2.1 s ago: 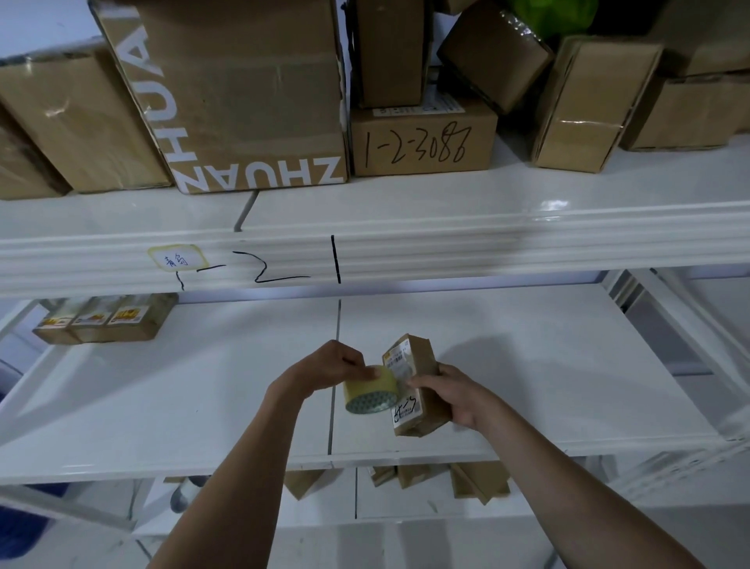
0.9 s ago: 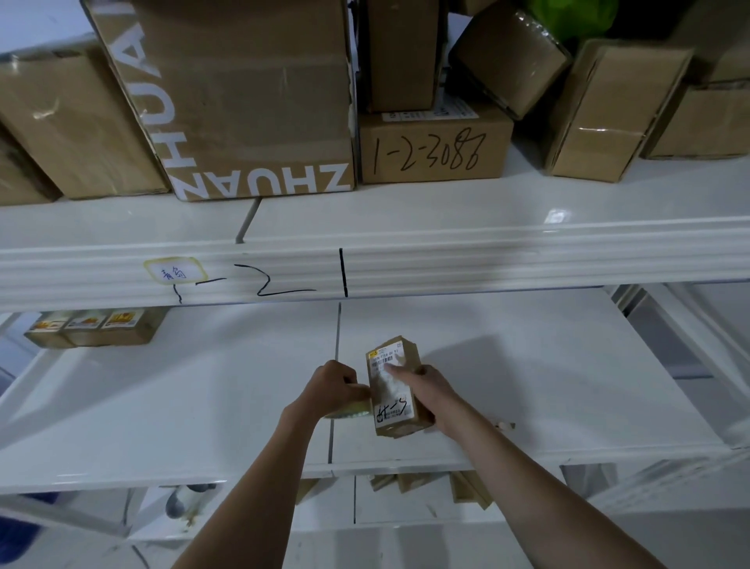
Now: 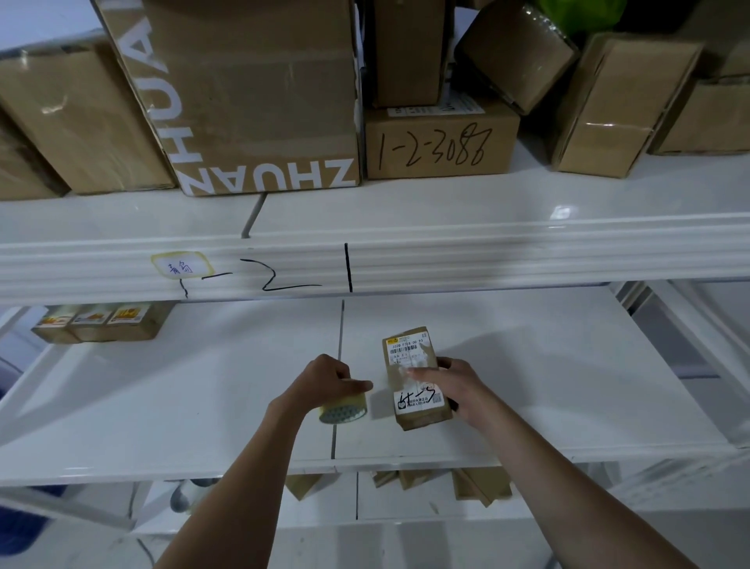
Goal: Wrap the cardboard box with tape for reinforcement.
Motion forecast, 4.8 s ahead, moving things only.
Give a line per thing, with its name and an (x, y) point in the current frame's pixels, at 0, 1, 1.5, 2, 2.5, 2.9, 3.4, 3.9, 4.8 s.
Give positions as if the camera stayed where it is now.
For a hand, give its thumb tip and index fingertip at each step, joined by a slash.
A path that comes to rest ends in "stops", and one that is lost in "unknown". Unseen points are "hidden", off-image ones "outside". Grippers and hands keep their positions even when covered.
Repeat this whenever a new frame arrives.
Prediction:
roll of yellowish clear tape: (343, 406) (363, 384) (372, 395) (352, 398) (363, 388) (368, 388) (344, 391) (363, 383) (373, 392)
left hand: (370, 382)/(348, 391) (396, 367)/(365, 374) (378, 378)/(355, 393) (376, 377)/(348, 387) (389, 372)/(357, 378) (389, 369)/(368, 382) (369, 371)/(347, 378) (384, 369)/(353, 382) (382, 375)/(362, 392)
right hand: (404, 376)/(409, 368) (411, 344)/(400, 367) (403, 373)/(413, 384) (409, 368)/(415, 375) (406, 354)/(398, 365) (402, 374)/(411, 376) (411, 368)/(419, 371) (418, 356)/(406, 356) (398, 377)/(421, 367)

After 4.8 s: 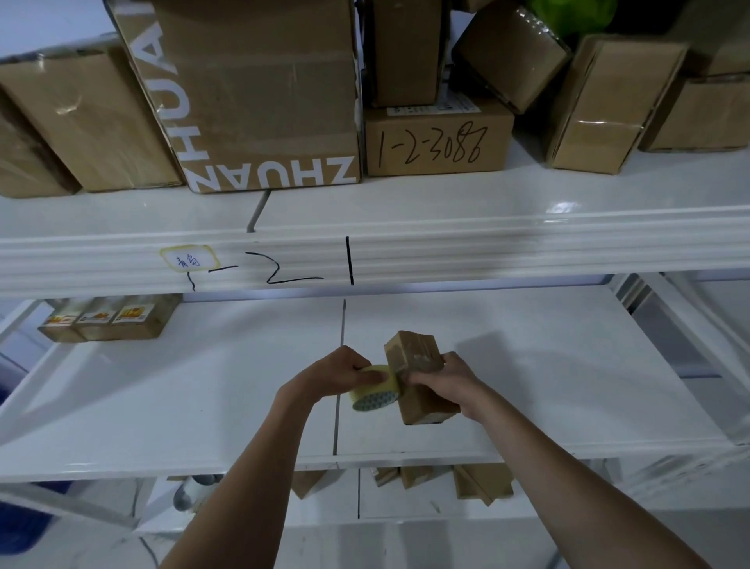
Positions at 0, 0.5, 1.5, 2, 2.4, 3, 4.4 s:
small cardboard box with white label: (421, 378) (422, 366) (421, 363) (413, 372) (425, 376) (418, 364) (432, 377)
roll of yellowish clear tape: (374, 388) (359, 387) (367, 385) (371, 385) (379, 386) (360, 388) (354, 396)
left hand: (383, 371)/(364, 388) (377, 370)/(351, 380) (393, 367)/(359, 375) (395, 367)/(374, 375) (382, 365)/(369, 383) (376, 365)/(352, 378) (374, 372)/(348, 385)
right hand: (399, 373)/(421, 364) (404, 365)/(430, 353) (421, 354)/(414, 362) (401, 360)/(402, 369) (418, 377)/(425, 375) (421, 365)/(419, 363) (415, 366)/(429, 372)

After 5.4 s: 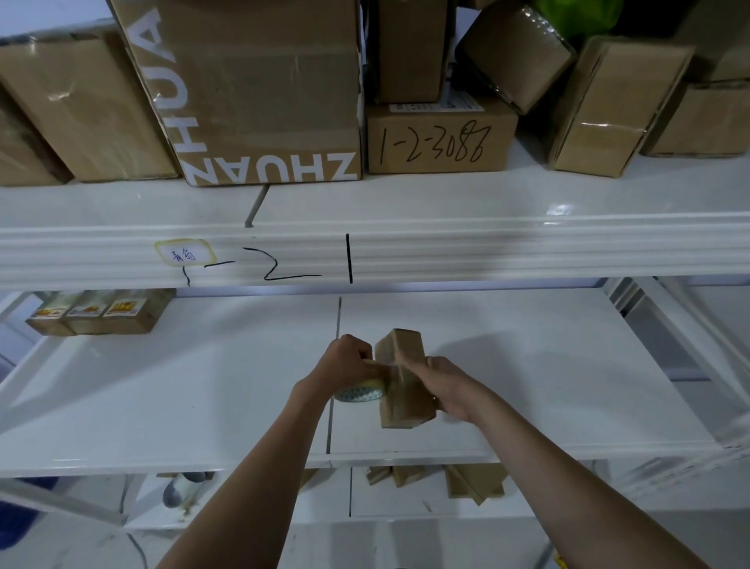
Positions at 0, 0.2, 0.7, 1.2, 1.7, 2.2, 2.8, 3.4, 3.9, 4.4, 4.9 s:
small cardboard box with white label: (405, 378) (412, 380) (420, 377) (424, 377) (421, 395) (421, 396) (420, 396) (420, 396) (405, 389) stops
roll of yellowish clear tape: (360, 385) (367, 387) (346, 397) (362, 386) (362, 401) (364, 400) (370, 401) (366, 400) (366, 401) (367, 395) (359, 400)
small pink box cutter: hidden hidden hidden hidden hidden (508, 419) (513, 387) (454, 374) (433, 347) (403, 352) (411, 356)
left hand: (388, 366)/(363, 372) (395, 363)/(364, 375) (373, 376)/(345, 386) (392, 373)/(367, 375) (391, 392)/(368, 391) (389, 389)/(368, 390) (391, 386)/(371, 389) (388, 386)/(371, 389) (384, 386)/(372, 389) (380, 385)/(363, 393) (379, 379)/(356, 396)
right hand: (393, 356)/(398, 369) (395, 369)/(406, 372) (415, 369)/(416, 369) (408, 365)/(415, 369) (411, 389)/(429, 392) (417, 389)/(437, 393) (489, 408)/(477, 401) (455, 368)/(460, 365) (425, 351)/(433, 340) (400, 356)/(403, 358) (407, 359)/(411, 361)

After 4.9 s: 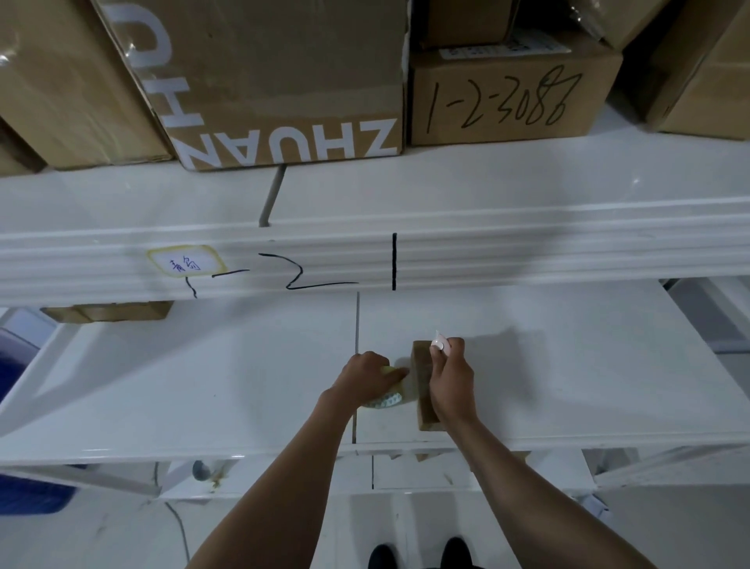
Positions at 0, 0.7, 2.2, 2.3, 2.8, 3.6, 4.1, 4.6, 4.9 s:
roll of yellowish clear tape: (384, 389) (384, 391) (383, 390) (383, 390) (381, 394) (365, 399) (389, 373) (413, 386) (401, 408)
small pink box cutter: (441, 344) (421, 370) (415, 384) (416, 385) (431, 378) (432, 374) (487, 387) (484, 396) (484, 396)
left hand: (405, 367)/(382, 384) (392, 369)/(389, 380) (391, 368)/(388, 378) (391, 368)/(388, 378) (402, 365)/(406, 371) (376, 365)/(374, 367) (381, 337)/(388, 339) (402, 358)/(412, 356) (398, 376)/(403, 375)
right hand: (436, 346)/(440, 348) (412, 367)/(418, 363) (408, 381)/(406, 381) (409, 383)/(407, 383) (430, 373)/(429, 373) (433, 365)/(429, 365) (482, 379)/(488, 384) (428, 343)/(432, 356) (411, 371)/(403, 376)

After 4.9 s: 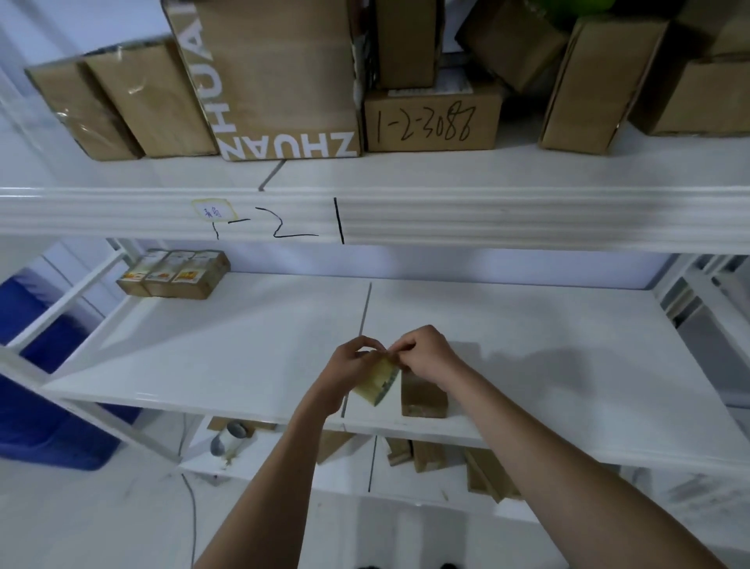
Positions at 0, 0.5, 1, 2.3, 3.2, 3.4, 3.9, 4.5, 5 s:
roll of yellowish clear tape: (377, 378) (350, 408) (331, 446) (315, 450) hidden hidden (316, 449) stops
left hand: (380, 353)/(384, 353) (358, 404)/(356, 380) (344, 428)/(334, 412) (324, 431)/(302, 419) (364, 365)/(357, 372) (390, 360)/(386, 369) (404, 375)/(405, 375) (411, 375)/(406, 383) (389, 367)/(397, 371)
right hand: (393, 352)/(386, 355) (372, 379)/(363, 384) (355, 406)/(340, 406) (333, 397)/(332, 389) (422, 353)/(423, 352) (441, 361)/(451, 354) (433, 371)/(445, 370) (432, 376)/(446, 371) (431, 373)/(443, 382)

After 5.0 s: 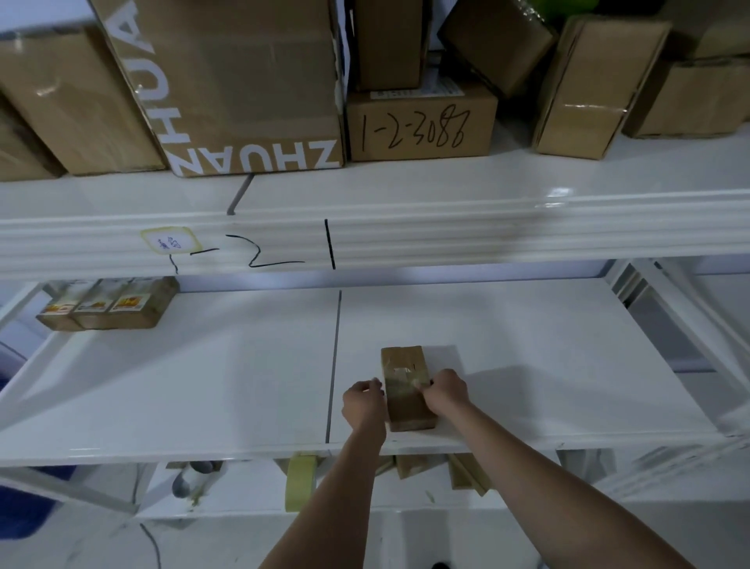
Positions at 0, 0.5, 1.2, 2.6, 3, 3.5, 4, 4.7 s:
small cardboard box with white label: (408, 387) (379, 346) (358, 327) (405, 377) (385, 373) (374, 377) (365, 377) (207, 425)
left hand: (372, 383)/(380, 386) (353, 333)/(354, 351) (329, 302)/(353, 314) (367, 339)/(379, 361) (387, 341)/(388, 349) (338, 344)/(361, 346) (319, 345)/(331, 342) (156, 423)/(141, 383)
right hand: (415, 384)/(428, 391) (390, 352)/(394, 356) (377, 294)/(366, 320) (419, 335)/(422, 357) (409, 321)/(416, 348) (394, 328)/(377, 354) (387, 332)/(379, 345) (218, 375)/(230, 363)

